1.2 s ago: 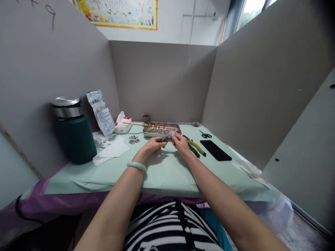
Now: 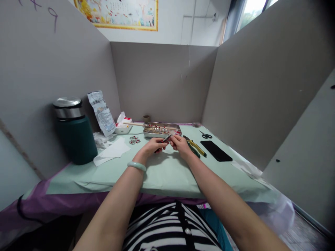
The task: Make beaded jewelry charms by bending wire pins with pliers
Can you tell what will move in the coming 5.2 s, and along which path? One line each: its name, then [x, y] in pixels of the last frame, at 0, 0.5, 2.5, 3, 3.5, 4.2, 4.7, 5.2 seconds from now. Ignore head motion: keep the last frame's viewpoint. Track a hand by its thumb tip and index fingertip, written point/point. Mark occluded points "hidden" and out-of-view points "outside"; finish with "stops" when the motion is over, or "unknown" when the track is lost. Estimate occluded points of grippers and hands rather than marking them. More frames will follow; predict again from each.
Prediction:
small dark-handled jewelry pliers: [164, 141] [164, 142] [167, 147] [167, 147] [166, 146] [167, 147] [166, 146] [164, 143]
beaded wire pin: [171, 136] [170, 138] [178, 140] [178, 140] [176, 139] [177, 140] [177, 138] [173, 136]
left hand: [169, 145]/[167, 147] [168, 145]/[167, 146] [169, 153]/[168, 153] [169, 152]/[169, 152] [168, 152]/[168, 152] [169, 152]/[168, 152] [169, 152]/[168, 152] [168, 148]/[167, 150]
right hand: [171, 136]/[169, 141] [170, 138]/[169, 143] [182, 131]/[182, 131] [182, 130]/[182, 131] [179, 131]/[179, 131] [180, 130]/[180, 131] [179, 131]/[179, 132] [175, 133]/[172, 136]

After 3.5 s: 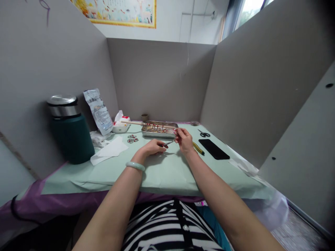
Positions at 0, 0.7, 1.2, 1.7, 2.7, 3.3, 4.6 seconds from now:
right hand: [178, 129]/[178, 130] [178, 129]/[178, 130] [177, 129]/[177, 131] [173, 131]/[170, 134] [174, 132]/[173, 137] [174, 131]/[173, 135] [172, 134]/[172, 138]

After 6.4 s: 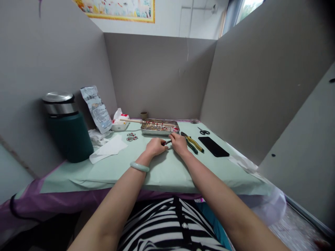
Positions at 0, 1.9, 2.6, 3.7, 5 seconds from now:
small dark-handled jewelry pliers: [165, 143] [161, 137] stops
left hand: [168, 147]/[166, 146] [165, 141]/[166, 139] [165, 142]/[166, 141] [167, 144]/[164, 146] [164, 143]/[165, 142]

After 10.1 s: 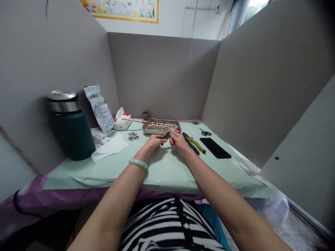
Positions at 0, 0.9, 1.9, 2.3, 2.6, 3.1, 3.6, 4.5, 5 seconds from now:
beaded wire pin: [170, 132] [164, 132] [172, 140] [172, 140] [170, 138] [169, 139] [170, 137] stops
right hand: [169, 133]/[166, 136] [173, 135]/[170, 135] [174, 131]/[174, 130] [173, 130]/[171, 129] [170, 131]/[169, 136] [168, 133]/[170, 138] [170, 132]/[171, 137] stops

